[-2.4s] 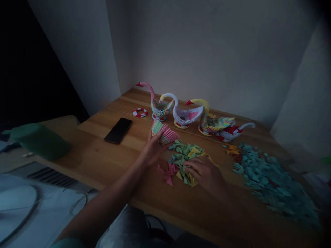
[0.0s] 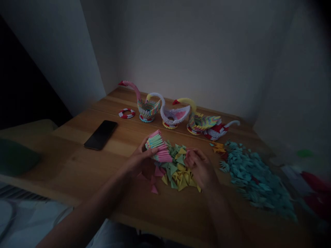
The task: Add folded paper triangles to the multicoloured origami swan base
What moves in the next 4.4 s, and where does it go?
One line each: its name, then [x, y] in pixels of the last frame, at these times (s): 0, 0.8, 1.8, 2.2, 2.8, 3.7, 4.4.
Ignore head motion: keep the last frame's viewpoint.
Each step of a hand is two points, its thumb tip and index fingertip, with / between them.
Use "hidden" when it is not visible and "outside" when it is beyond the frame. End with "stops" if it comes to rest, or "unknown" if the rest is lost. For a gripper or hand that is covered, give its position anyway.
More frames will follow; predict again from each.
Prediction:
pink and green origami swan base: [159, 147] [164, 152] [166, 155] [166, 155] [165, 154] stops
pink folded paper triangle: [189, 153] [183, 156] [180, 160] [180, 161] [179, 160] [177, 161] [180, 159]
left hand: [157, 149]/[155, 134] [165, 160]/[162, 138] [167, 165]/[165, 140] [168, 165]/[165, 141] [168, 164]/[165, 140] stops
right hand: [191, 151]/[188, 152] [187, 154]/[184, 155] [181, 159]/[181, 159] [179, 160]/[180, 159] [179, 158]/[180, 158] [178, 160]/[179, 160] [177, 159]/[177, 156]

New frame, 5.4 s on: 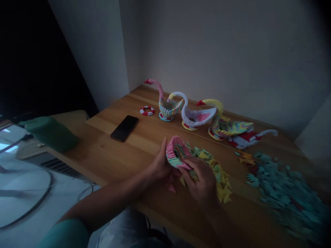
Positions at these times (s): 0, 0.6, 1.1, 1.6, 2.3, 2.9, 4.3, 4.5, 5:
pink and green origami swan base: [178, 152] [174, 151] [169, 149] [166, 138] [166, 135] [171, 138] [180, 149] [180, 147] [175, 142]
left hand: [168, 135]/[187, 142] [165, 138]/[183, 146] [168, 140]/[174, 144] [154, 129]/[167, 130] [155, 126]/[166, 126] [160, 129]/[170, 131] [168, 135]/[184, 142] [170, 135]/[184, 141] [164, 132]/[177, 133]
right hand: [182, 166]/[182, 160] [174, 164]/[176, 160] [169, 160]/[169, 158] [190, 161]/[186, 148] [181, 170]/[181, 173] [182, 171]/[180, 173] [193, 159]/[193, 151] [194, 161]/[191, 149] [196, 160]/[191, 156]

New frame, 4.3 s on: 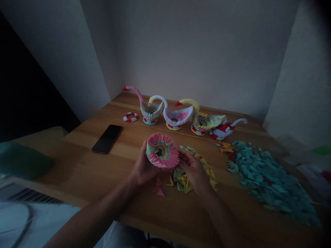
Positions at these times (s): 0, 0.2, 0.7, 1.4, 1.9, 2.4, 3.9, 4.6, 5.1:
pink and green origami swan base: [162, 151] [161, 150] [157, 145] [156, 144] [156, 145] [157, 145] [161, 149] [161, 149] [147, 138]
pink folded paper triangle: hidden hidden [175, 158] [189, 153] [187, 149] [191, 150] [188, 157] stops
left hand: [149, 139]/[165, 144] [151, 139]/[164, 143] [145, 137]/[158, 136] [142, 136]/[157, 137] [143, 137]/[158, 138] [143, 137]/[159, 139] [150, 139]/[162, 142] [149, 139]/[161, 141] [137, 131]/[147, 130]
right hand: [176, 159]/[175, 151] [176, 161]/[173, 149] [178, 159]/[174, 156] [186, 153]/[186, 158] [189, 151]/[186, 153] [191, 148]/[191, 158] [190, 156]/[190, 154] [190, 156]/[189, 155] [189, 156]/[187, 156]

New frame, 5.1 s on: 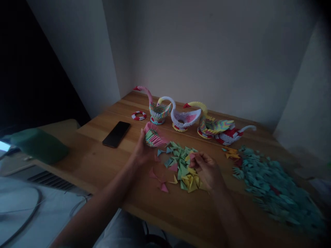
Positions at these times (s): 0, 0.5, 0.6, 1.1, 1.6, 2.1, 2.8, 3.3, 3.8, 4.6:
pink and green origami swan base: [155, 136] [156, 139] [154, 141] [147, 148] stops
pink folded paper triangle: [192, 158] [172, 145] [171, 147] [176, 175] [184, 189] [184, 193] [182, 187] [185, 189] [184, 186] [180, 182]
left hand: [146, 129]/[155, 128] [151, 137]/[150, 126] [150, 145]/[149, 129] [153, 167]/[152, 168] [182, 191]/[178, 192] [182, 197]/[179, 197] [179, 187]/[177, 193] [182, 188]/[180, 194] [184, 188]/[179, 190] [176, 183]/[176, 185]
right hand: [195, 156]/[193, 157] [175, 147]/[174, 145] [173, 148]/[172, 146] [179, 172]/[178, 172] [186, 183]/[185, 183] [187, 187]/[186, 188] [182, 182]/[182, 184] [184, 184]/[183, 184] [183, 182]/[183, 183] [182, 180]/[181, 182]

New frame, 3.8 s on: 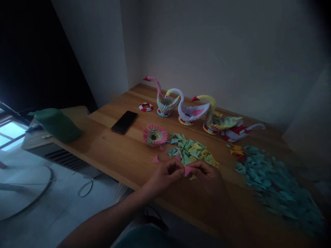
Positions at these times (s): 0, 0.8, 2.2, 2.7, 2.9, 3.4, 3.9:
pink folded paper triangle: [188, 170] [184, 167] [185, 170] [183, 172] [182, 171] [183, 162] [169, 133]
left hand: [188, 171]/[183, 174] [181, 168]/[180, 169] [184, 170]/[179, 174] [182, 172]/[173, 178] [181, 171]/[174, 177] [167, 162]/[166, 167] [152, 144]/[147, 133]
right hand: [188, 167]/[187, 168] [187, 165]/[185, 167] [188, 171]/[185, 166] [185, 169]/[183, 169] [183, 169]/[181, 169] [185, 158]/[183, 159] [170, 132]/[171, 133]

